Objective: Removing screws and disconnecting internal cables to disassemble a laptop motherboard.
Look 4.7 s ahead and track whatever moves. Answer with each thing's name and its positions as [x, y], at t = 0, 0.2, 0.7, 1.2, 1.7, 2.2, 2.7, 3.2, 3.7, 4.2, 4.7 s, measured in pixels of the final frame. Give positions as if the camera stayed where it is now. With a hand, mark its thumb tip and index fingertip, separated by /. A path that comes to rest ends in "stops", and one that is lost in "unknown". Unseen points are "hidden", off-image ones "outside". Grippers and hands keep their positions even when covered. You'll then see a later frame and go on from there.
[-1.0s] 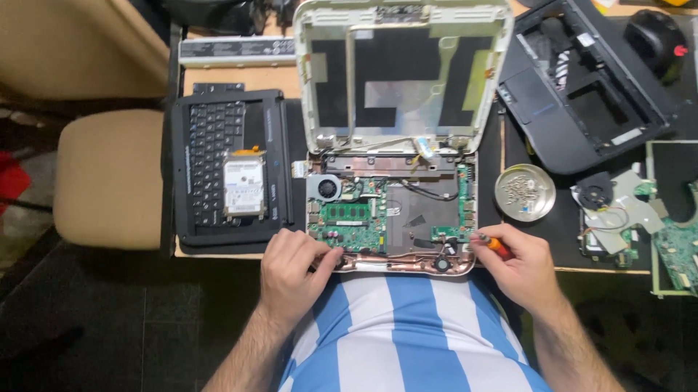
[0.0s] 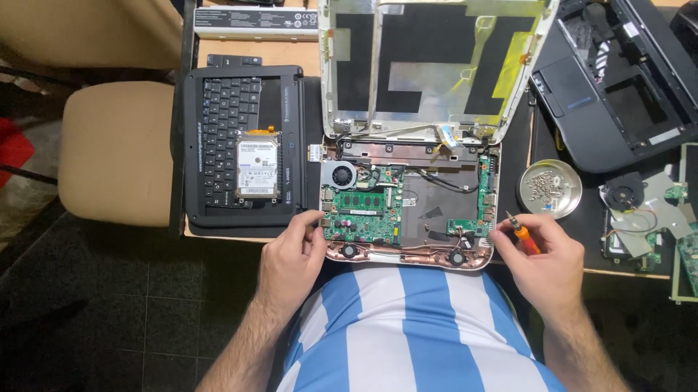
orange-handled screwdriver: [523, 235] [524, 238] [532, 234] [523, 231] [524, 231] [528, 231] [524, 232] [529, 202] stops
left hand: [317, 234]/[320, 216] [318, 233]/[321, 215] [347, 222]/[347, 222] [392, 192]/[394, 185] [405, 191]/[402, 193] [406, 195]/[406, 196] [406, 215]/[404, 217] [365, 228]/[353, 238] [341, 226]/[325, 218] [342, 224]/[329, 225] [323, 200]/[314, 201]
right hand: [495, 233]/[503, 222] [495, 235]/[505, 224] [524, 240]/[529, 221] [513, 232]/[519, 218] [513, 229]/[516, 217] [516, 231]/[526, 232] [517, 242]/[517, 233] [513, 232]/[520, 232] [472, 268]/[499, 236] [476, 265]/[497, 242] [495, 261]/[513, 242]

